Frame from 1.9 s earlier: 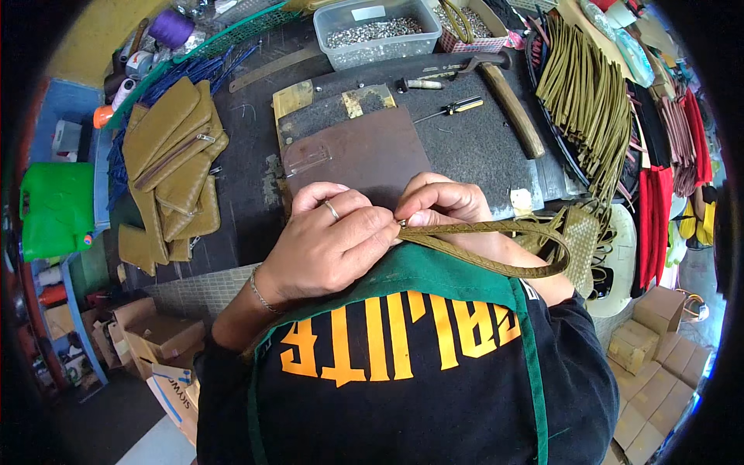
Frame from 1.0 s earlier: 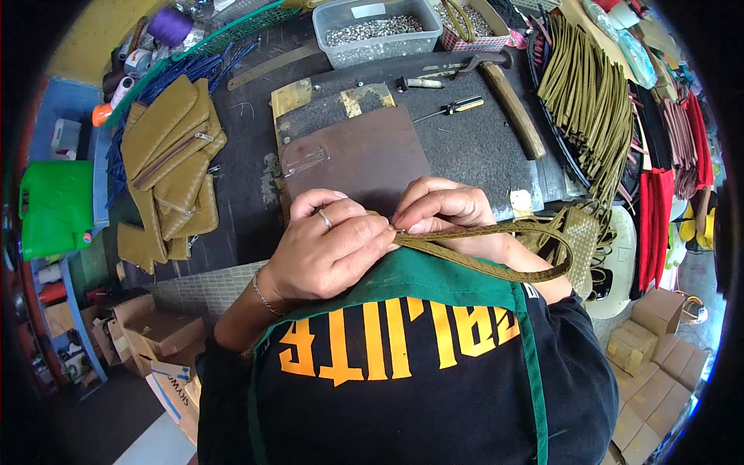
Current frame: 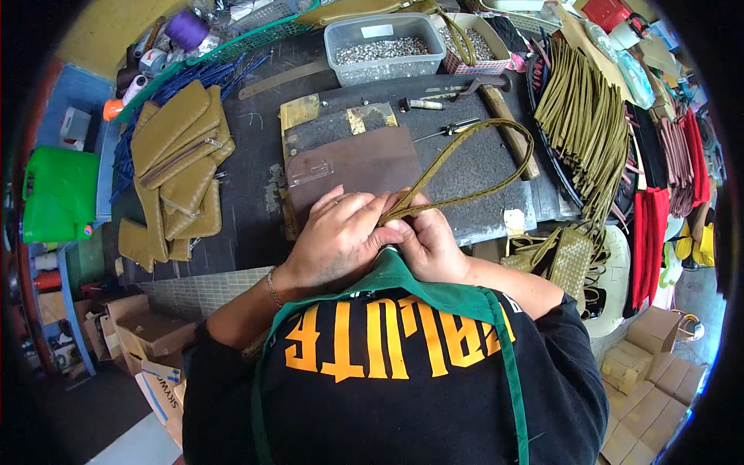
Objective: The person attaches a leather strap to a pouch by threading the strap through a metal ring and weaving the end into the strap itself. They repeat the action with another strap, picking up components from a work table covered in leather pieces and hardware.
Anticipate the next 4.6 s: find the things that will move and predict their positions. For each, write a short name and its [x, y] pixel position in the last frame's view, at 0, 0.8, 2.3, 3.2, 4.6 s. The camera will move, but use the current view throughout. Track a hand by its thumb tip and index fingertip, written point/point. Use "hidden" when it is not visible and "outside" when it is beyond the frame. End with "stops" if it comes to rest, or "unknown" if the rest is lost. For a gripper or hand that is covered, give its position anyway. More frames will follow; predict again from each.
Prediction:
looped olive leather strap: [465, 165] [474, 159] [430, 84] [422, 92] [422, 92]
olive woven leather pouch: [170, 124] [170, 124] [170, 124] [170, 124] [382, 149]
left hand: [398, 243]/[386, 198] [389, 213]/[393, 204] [416, 91]/[417, 91] [181, 133]/[184, 125] [412, 159]/[411, 130]
right hand: [387, 227]/[381, 214] [412, 200]/[403, 190] [529, 154]/[537, 145] [516, 155]/[521, 139] [429, 176]/[439, 146]

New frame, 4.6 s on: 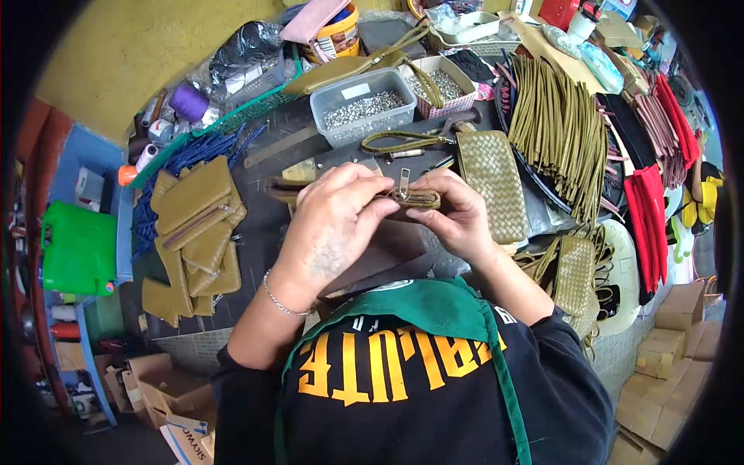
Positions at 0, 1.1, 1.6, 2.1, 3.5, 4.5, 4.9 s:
olive woven leather pouch: [366, 200] [344, 192] [359, 202] [360, 201] [357, 165] [380, 166] [387, 170]
left hand: [391, 204]/[386, 180] [381, 317]/[372, 298] [360, 203]/[350, 185] [356, 201]/[346, 187] [392, 234]/[358, 180] [371, 225]/[355, 188] [365, 219]/[355, 190]
right hand: [410, 216]/[414, 189] [389, 216]/[390, 194] [431, 176]/[427, 180] [396, 200]/[403, 175] [387, 203]/[394, 200] [384, 217]/[383, 200] [389, 189]/[401, 183]

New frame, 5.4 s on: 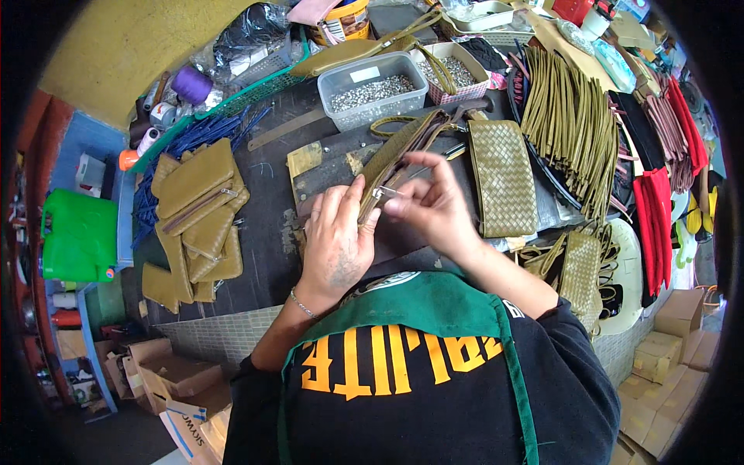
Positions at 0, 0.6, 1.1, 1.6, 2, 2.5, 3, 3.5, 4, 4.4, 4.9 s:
olive woven leather pouch: [398, 157] [395, 158] [394, 159] [394, 168] [391, 173] [359, 228] [314, 286] [334, 289] [330, 266] [332, 276] [355, 267]
long olive leather strap: hidden hidden hidden hidden hidden hidden hidden hidden hidden [587, 195] [471, 133]
left hand: [373, 209]/[360, 179] [360, 202]/[353, 188] [364, 204]/[355, 191] [376, 214]/[368, 196] [358, 226]/[347, 211] [356, 181]/[363, 137] [356, 221]/[365, 217] [383, 196]/[402, 205] [333, 211]/[353, 214] [338, 228]/[356, 230] [384, 213]/[399, 191]
right hand: [390, 204]/[402, 162] [391, 230]/[399, 225] [418, 214]/[415, 199] [400, 207]/[413, 197] [459, 129]/[465, 122] [403, 151]/[401, 141] [358, 199]/[356, 179] [564, 123]/[578, 127] [582, 150]/[582, 149] [586, 150]/[588, 150] [437, 174]/[432, 162]

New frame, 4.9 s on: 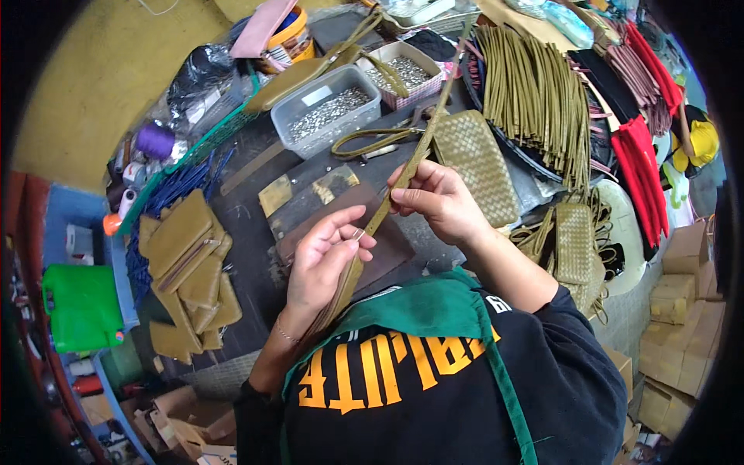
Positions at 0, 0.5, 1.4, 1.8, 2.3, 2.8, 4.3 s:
olive woven leather pouch: [337, 300] [344, 300] [327, 314] [313, 329] [318, 312] [318, 311] hidden
long olive leather strap: [424, 139] [408, 151] [432, 169] [424, 168] [442, 195] [435, 183] [437, 185]
left hand: [353, 241]/[365, 215] [363, 240]/[366, 229] [328, 273]/[330, 288] [303, 271]/[303, 256] [298, 278]/[302, 262] [301, 276]/[304, 260] [339, 287]/[336, 287]
right hand: [398, 190]/[391, 179] [386, 206]/[379, 192] [492, 98]/[475, 104] [513, 102]/[485, 86] [540, 99]/[492, 73] [534, 102]/[495, 77] [485, 115]/[481, 111]

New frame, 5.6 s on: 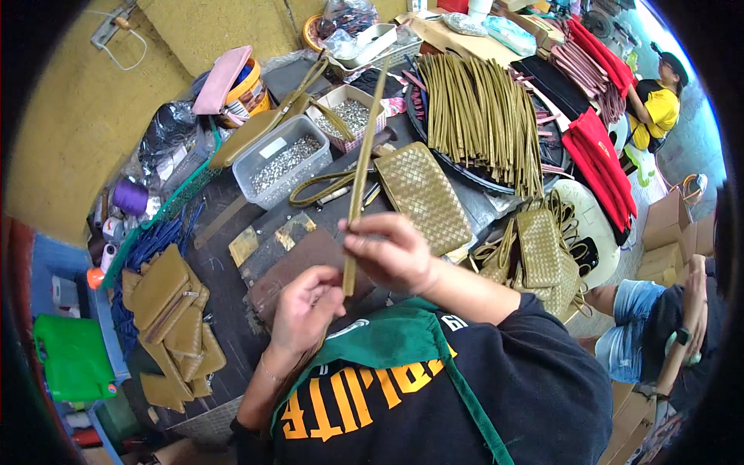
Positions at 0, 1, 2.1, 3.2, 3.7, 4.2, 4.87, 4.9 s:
olive woven leather pouch: hidden hidden hidden hidden [300, 344] [301, 342] [302, 374] [303, 373]
long olive leather strap: [362, 177] [380, 210] [382, 207] [400, 213] [366, 210] [368, 201] [341, 200] [342, 199]
left hand: [340, 290]/[344, 291] [332, 326]/[331, 339] [324, 324]/[329, 330] [313, 319]/[317, 305] [287, 300]/[299, 297] [290, 299]/[302, 300] [296, 288]/[308, 277] [299, 293]/[311, 286]
right hand: [356, 253]/[353, 235] [403, 150]/[393, 156] [422, 126]/[412, 127] [451, 107]/[436, 117] [432, 97]/[420, 107] [435, 94]/[430, 104] [321, 231]/[315, 240] [322, 232]/[316, 240]

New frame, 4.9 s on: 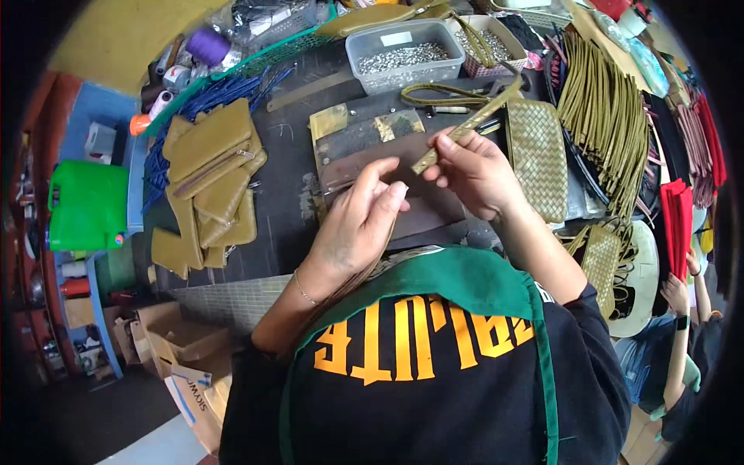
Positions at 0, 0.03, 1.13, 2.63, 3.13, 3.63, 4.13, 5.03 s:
olive woven leather pouch: [355, 282] [354, 282] [347, 290] [350, 225] [359, 228] [360, 232] [333, 289] [306, 340]
long olive leather strap: [479, 116] [479, 116] [444, 132] [376, 122] [388, 122] [386, 124] [404, 119] [419, 131]
left hand: [395, 183]/[408, 178] [393, 190]/[404, 189] [408, 211]/[409, 213] [360, 180]/[368, 188] [369, 186]/[377, 194] [367, 191]/[378, 199] [394, 186]/[390, 185] [403, 208]/[397, 194]
right hand: [444, 136]/[430, 143] [444, 138]/[431, 143] [420, 171]/[413, 153] [489, 50]/[488, 50] [483, 49]/[490, 51] [481, 52]/[487, 54] [434, 158]/[427, 154] [414, 200]/[410, 194]

